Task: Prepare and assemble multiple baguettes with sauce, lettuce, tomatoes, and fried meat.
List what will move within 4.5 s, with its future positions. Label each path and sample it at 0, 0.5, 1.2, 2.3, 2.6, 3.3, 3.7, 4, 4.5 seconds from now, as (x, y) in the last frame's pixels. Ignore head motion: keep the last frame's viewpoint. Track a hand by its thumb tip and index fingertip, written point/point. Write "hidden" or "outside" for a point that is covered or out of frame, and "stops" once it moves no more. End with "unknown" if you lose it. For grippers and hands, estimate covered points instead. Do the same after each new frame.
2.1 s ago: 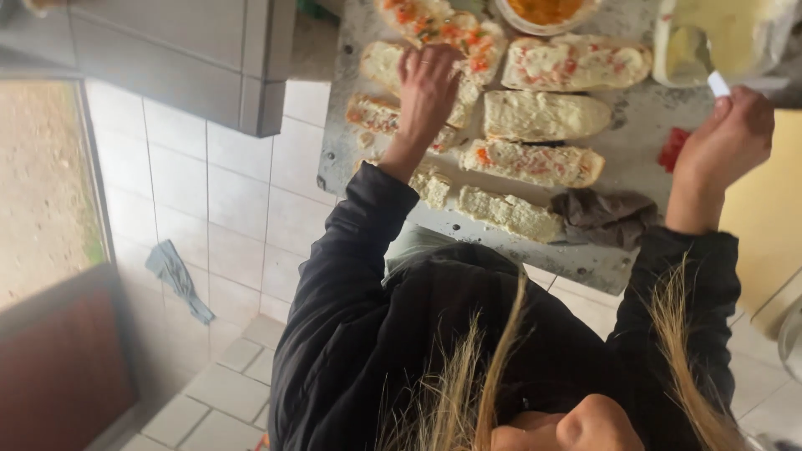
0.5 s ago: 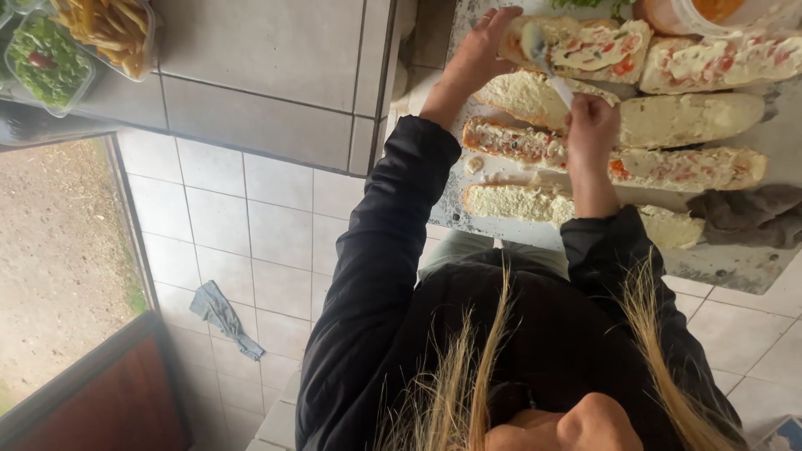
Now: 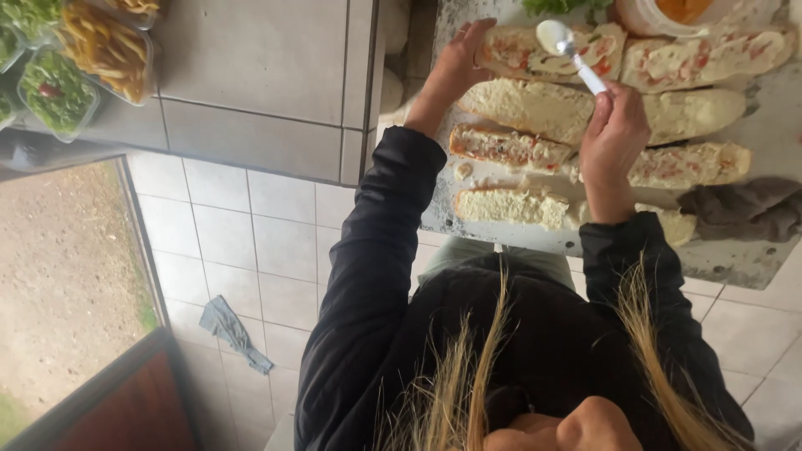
white-handled metal spoon: (574, 58) (526, 78) (640, 69) outside outside hidden hidden hidden hidden
baguette half with sauce and diced vegetables: (551, 53) (562, 51) (565, 51) (609, 61) (609, 61) (609, 61) (609, 61) hidden hidden
large green lettuce leaf: hidden hidden hidden outside outside (589, 109) (691, 177) (788, 147) (699, 143)
small lettuce piece: hidden hidden hidden hidden hidden hidden (547, 191) (547, 191) (569, 199)
left hand: (495, 71)/(496, 14) (499, 72)/(499, 13) (499, 72)/(503, 13) outside unknown
right hand: (602, 89)/(604, 84) (558, 103)/(553, 106) (667, 106)/(667, 102) outside outside (583, 120)/(596, 85) (710, 199)/(720, 180) (792, 169)/outside (618, 221)/(622, 188)

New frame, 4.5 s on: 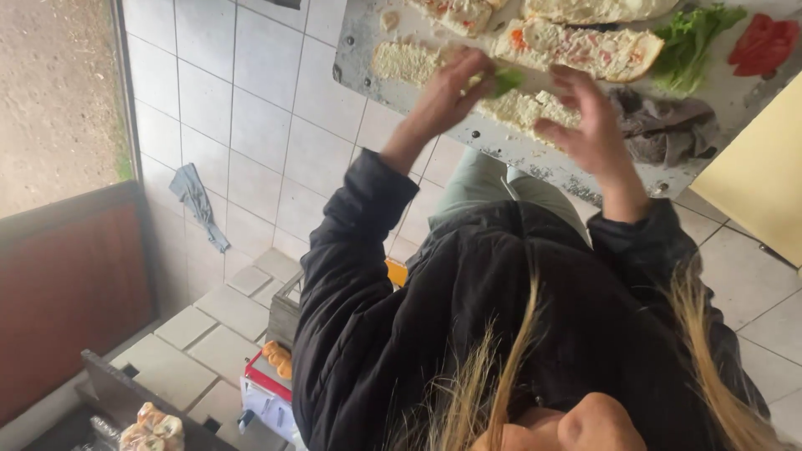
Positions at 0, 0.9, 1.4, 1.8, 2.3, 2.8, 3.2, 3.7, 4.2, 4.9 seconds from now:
large green lettuce leaf: (689, 45) (689, 45) (689, 45) (689, 45) (680, 39) (716, 29) (694, 35) (688, 51) (538, 80) (544, 55)
small lettuce piece: (501, 83) (520, 127) (541, 121) (535, 117) (565, 132) (540, 107) stops
left hand: (493, 82)/(490, 76) (496, 132)/(491, 131) (506, 128)/(514, 113) (511, 127)/(513, 110) (566, 116)/(572, 102) (699, 50)/(686, 37) (667, 43)/(668, 37) (511, 56)/(510, 45) (488, 93)/(474, 79) (506, 119)/(505, 85)
right hand: (542, 115)/(558, 73) (521, 146)/(534, 135) (539, 126)/(562, 110) (555, 127)/(558, 120) (703, 54)/(707, 43) (760, 36)/(743, 15) (708, 44)/(722, 29) (664, 47)/(672, 38) (518, 103)/(524, 96) (521, 76)/(532, 66)

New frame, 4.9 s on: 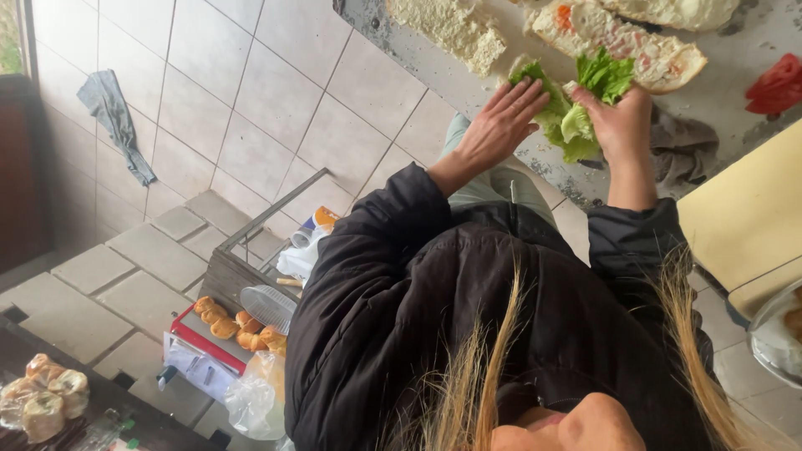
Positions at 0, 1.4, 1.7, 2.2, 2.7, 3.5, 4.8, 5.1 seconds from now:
large green lettuce leaf: (601, 80) (514, 110) (484, 100) (466, 110) (478, 109) (484, 116) (494, 110) (490, 102)
left hand: (536, 129)/(547, 95) (444, 86)/(447, 76) (441, 89)/(441, 74) (422, 81)/(419, 68) (419, 80)/(421, 67) (454, 122)/(459, 114) (459, 134)/(466, 119) (451, 114)/(455, 111)
right hand: (570, 93)/(582, 85) (514, 110)/(530, 111) (496, 116)/(513, 117) (489, 136)/(497, 127) (486, 132)/(491, 126) (493, 126)/(498, 119) (495, 105)/(494, 107) (494, 112)/(490, 109)

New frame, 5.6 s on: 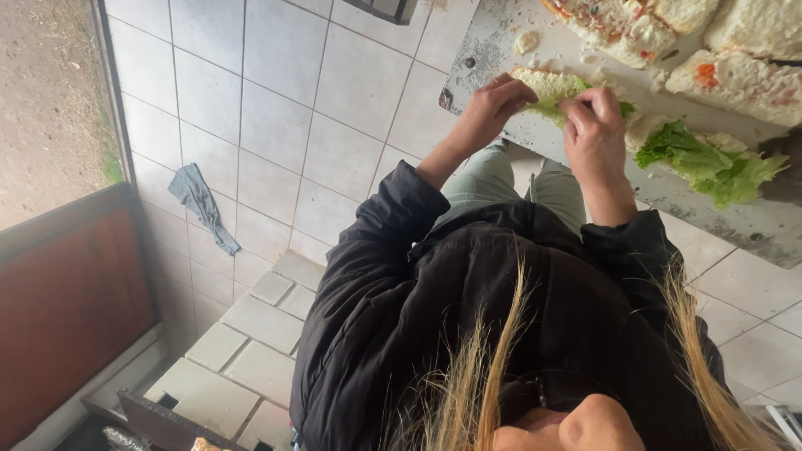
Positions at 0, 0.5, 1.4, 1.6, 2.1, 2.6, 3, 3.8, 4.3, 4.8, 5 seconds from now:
large green lettuce leaf: (560, 100) (548, 93) (567, 99) (579, 103) (514, 89) stops
stack of red tomato slices: hidden hidden hidden hidden outside outside outside (512, 114) (524, 112) (494, 113) (498, 114)
left hand: (521, 109)/(534, 103) (530, 100)/(531, 82) (521, 113)/(532, 97) (536, 125)/(549, 108) (551, 126)/(577, 112) (608, 149)/(624, 138) (607, 95)/(626, 74) (518, 112)/(520, 101) (526, 115)/(525, 104) (510, 117)/(500, 116) (518, 121)/(506, 118)
right hand: (573, 116)/(563, 109) (552, 105)/(554, 98) (565, 114)/(559, 96) (580, 121)/(575, 104) outside outside (770, 106)/(793, 90) (525, 111)/(523, 92) (543, 99)/(539, 89) (524, 85)/(532, 77) (533, 77)/(536, 73)

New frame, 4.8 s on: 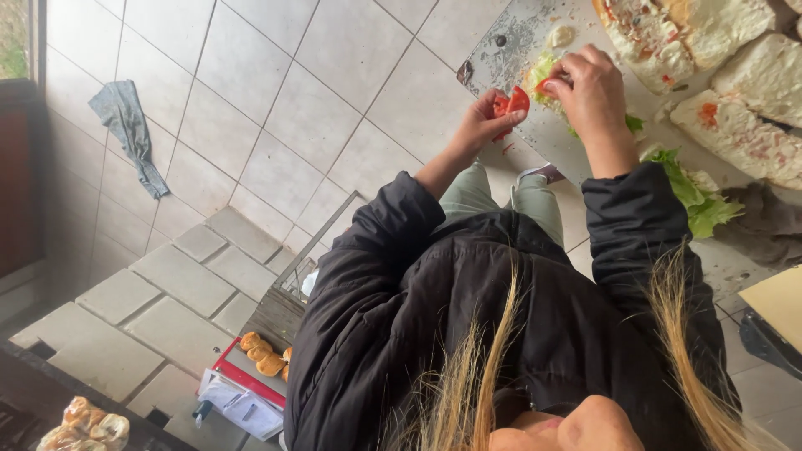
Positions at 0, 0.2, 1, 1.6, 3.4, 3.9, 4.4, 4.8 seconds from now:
stack of red tomato slices: (510, 104) (515, 106) (491, 115) (492, 142) (591, 120) stops
left hand: (522, 113)/(511, 110) (529, 119)/(517, 114) (491, 114)/(492, 110) (494, 132)/(505, 124) (580, 174)/(627, 151) (576, 171)/(613, 152) (566, 175)/(603, 154) (558, 178)/(596, 159)
right hand: (544, 84)/(555, 77) (555, 78)/(559, 75) (533, 102)/(549, 104) (549, 135)/(556, 130) (678, 179)/(685, 177) unknown

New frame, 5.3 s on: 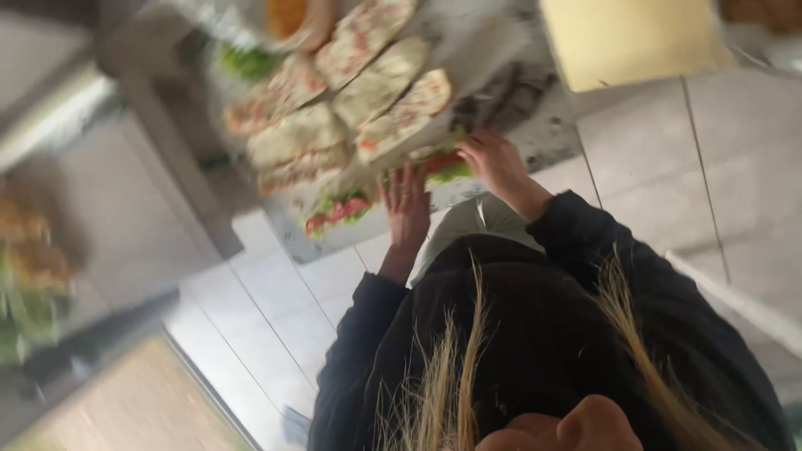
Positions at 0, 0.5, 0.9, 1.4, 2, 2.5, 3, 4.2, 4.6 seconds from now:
golden fried meat cutlet: hidden outside outside (759, 6) (768, 7) (643, 59) (470, 114) (476, 113) (439, 125)
left hand: (429, 194)/(423, 167) (548, 126)/(545, 85) (724, 63)/(743, 12) outside outside (624, 70)/(604, 59) (441, 132)/(431, 123) (435, 127)/(420, 128) (403, 139)/(391, 139)
right hand: (463, 155)/(461, 145) (737, 90)/(758, 65) outside outside outside (663, 72)/(656, 40) (475, 122)/(462, 105) (485, 119)/(471, 107) (436, 135)/(435, 118)

